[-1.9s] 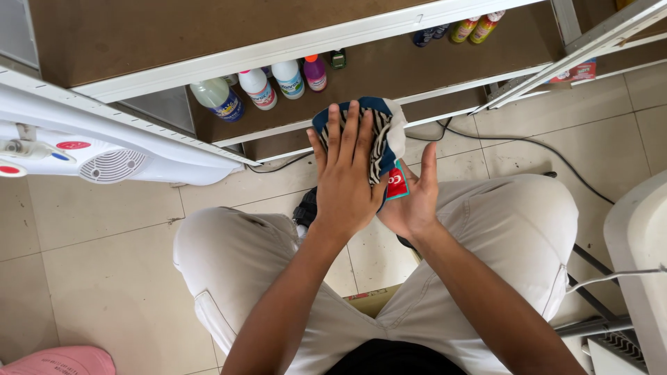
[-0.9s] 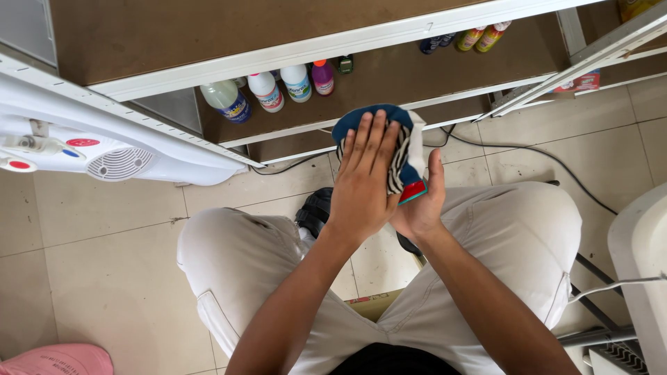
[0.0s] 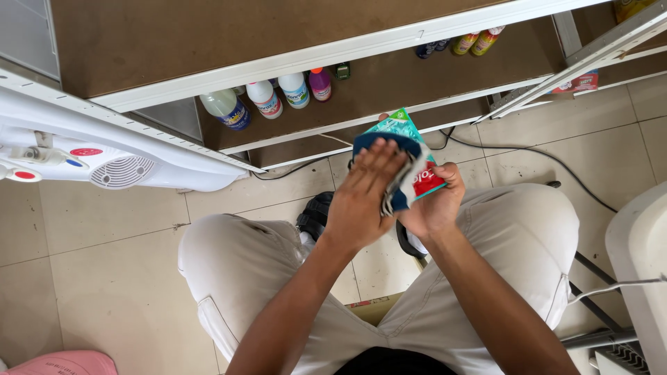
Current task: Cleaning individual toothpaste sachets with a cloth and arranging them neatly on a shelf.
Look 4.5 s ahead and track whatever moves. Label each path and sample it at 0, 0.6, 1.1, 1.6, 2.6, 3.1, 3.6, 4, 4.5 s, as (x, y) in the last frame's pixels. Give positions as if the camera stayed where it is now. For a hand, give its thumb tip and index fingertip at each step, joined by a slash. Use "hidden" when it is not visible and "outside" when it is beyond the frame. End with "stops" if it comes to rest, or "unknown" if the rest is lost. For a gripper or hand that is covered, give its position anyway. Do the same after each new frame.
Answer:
blue and white striped cloth: (392, 171) (394, 187) (380, 182) (307, 211) (318, 237) (422, 176) (431, 168) (430, 169) (427, 181)
teal and red Colgate sachet: (405, 154) (392, 142) (377, 130) (366, 222) (294, 184) (396, 122) (446, 134) (424, 115) (448, 144)
left hand: (410, 198)/(404, 150) (415, 225)/(425, 178) (409, 227)/(412, 179) (342, 236)/(331, 193) (342, 251)/(342, 222) (447, 209)/(455, 164) (455, 202)/(468, 166) (449, 201)/(468, 164) (443, 215)/(456, 189)
right hand: (438, 170)/(419, 155) (460, 145)/(396, 144) (456, 149)/(386, 147) (369, 179)/(321, 186) (365, 161)/(312, 194) (478, 125)/(400, 113) (513, 129)/(429, 112) (504, 134)/(426, 123) (522, 129)/(443, 105)

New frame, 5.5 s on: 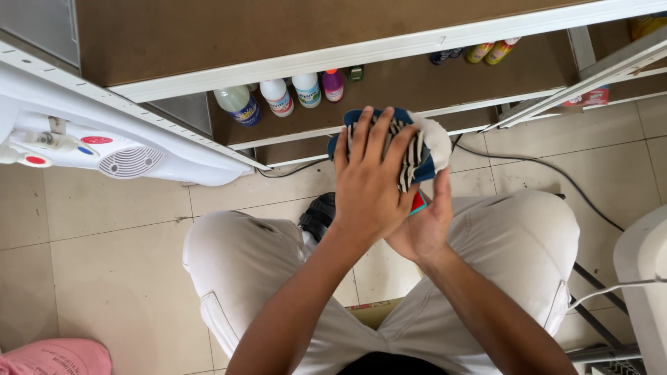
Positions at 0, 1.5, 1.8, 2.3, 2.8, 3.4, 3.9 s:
blue and white striped cloth: (394, 148) (354, 165) (337, 154) (353, 174) (342, 169) (330, 167) (321, 164)
teal and red Colgate sachet: (416, 201) (397, 149) (400, 147) (385, 165) (372, 182) (382, 170) (373, 172)
left hand: (423, 180)/(415, 123) (358, 158)/(359, 135) (344, 129)/(331, 126) (379, 166)/(374, 162) (354, 141)/(358, 158) (352, 162)/(350, 159) (343, 151)/(343, 135)
right hand: (447, 168)/(397, 147) (404, 160)/(399, 141) (406, 158)/(403, 140) (384, 176)/(379, 161) (370, 191)/(377, 153) (389, 178)/(392, 129) (376, 214)/(388, 131)

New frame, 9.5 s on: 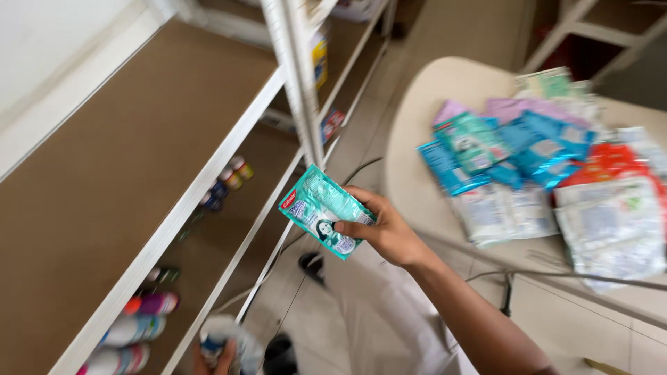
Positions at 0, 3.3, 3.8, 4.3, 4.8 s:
blue and white striped cloth: (227, 346) (166, 341) (167, 346) (175, 343) (192, 340)
teal Colgate sachet with woman's portrait: (327, 211) (193, 315) (195, 321) (205, 325) (222, 322)
left hand: (230, 350)/(217, 334) (174, 323)/(164, 320) (174, 328)/(163, 325) (176, 327)/(174, 324) (187, 326)/(196, 320)

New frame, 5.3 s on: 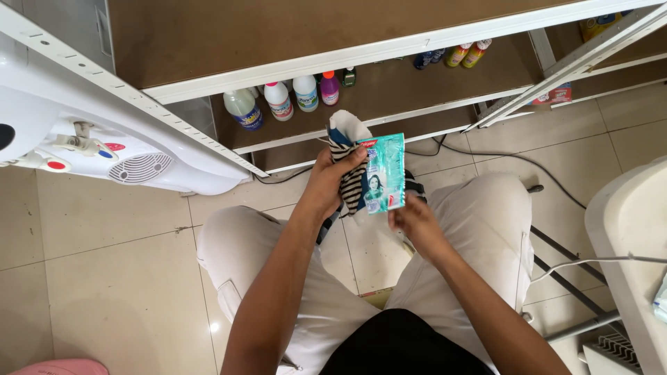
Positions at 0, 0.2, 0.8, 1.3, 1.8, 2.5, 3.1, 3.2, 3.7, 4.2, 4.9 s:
blue and white striped cloth: (349, 161) (360, 165) (357, 167) (345, 155) (392, 166) (390, 172) (394, 171) (395, 178) (394, 173) (398, 182) (386, 172)
teal Colgate sachet with woman's portrait: (381, 173) (394, 168) (392, 177) (396, 172) (415, 178) (403, 163) (392, 150) (391, 148) (398, 143) (406, 160) (402, 170)
left hand: (365, 151)/(361, 150) (376, 158)/(372, 148) (378, 156)/(370, 154) (358, 158)/(349, 136) (408, 205)/(402, 148) (410, 205)/(406, 150) (413, 203)/(411, 151) (412, 206)/(413, 155) (412, 208)/(413, 156) (406, 213)/(410, 162) (408, 199)/(395, 151)
right hand: (397, 209)/(389, 213) (438, 170)/(394, 171) (415, 205)/(391, 164) (432, 190)/(402, 161) (424, 178)/(421, 188) (429, 174)/(404, 172) (435, 169)/(396, 162) (436, 171)/(397, 162) (444, 166)/(397, 157) (442, 164)/(407, 164) (420, 183)/(399, 177)

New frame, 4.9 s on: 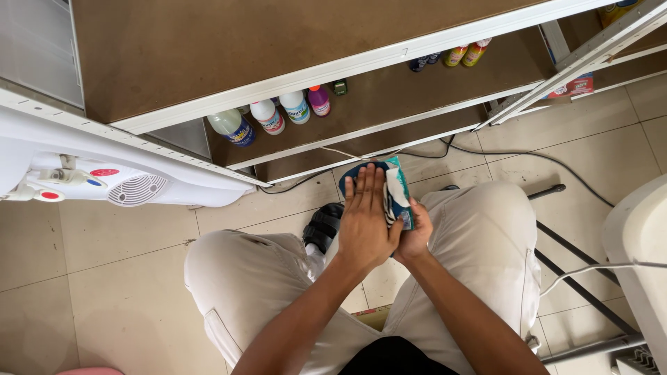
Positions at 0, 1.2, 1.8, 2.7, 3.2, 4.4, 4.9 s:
blue and white striped cloth: (375, 193) (380, 198) (378, 204) (385, 210) (383, 211) (377, 211) (374, 209)
teal Colgate sachet with woman's portrait: (397, 185) (387, 178) (389, 180) (377, 175) (377, 176) (395, 180) (403, 183)
left hand: (401, 218)/(382, 171) (392, 224)/(402, 187) (391, 231)/(401, 198) (398, 242)/(414, 209) (394, 240)/(410, 214) (394, 242)/(403, 205) (392, 240)/(401, 208)
right hand: (417, 199)/(395, 192) (435, 176)/(380, 177) (447, 175)/(387, 178) (433, 182)/(380, 190) (438, 182)/(375, 188) (443, 172)/(389, 172) (437, 175)/(398, 170)

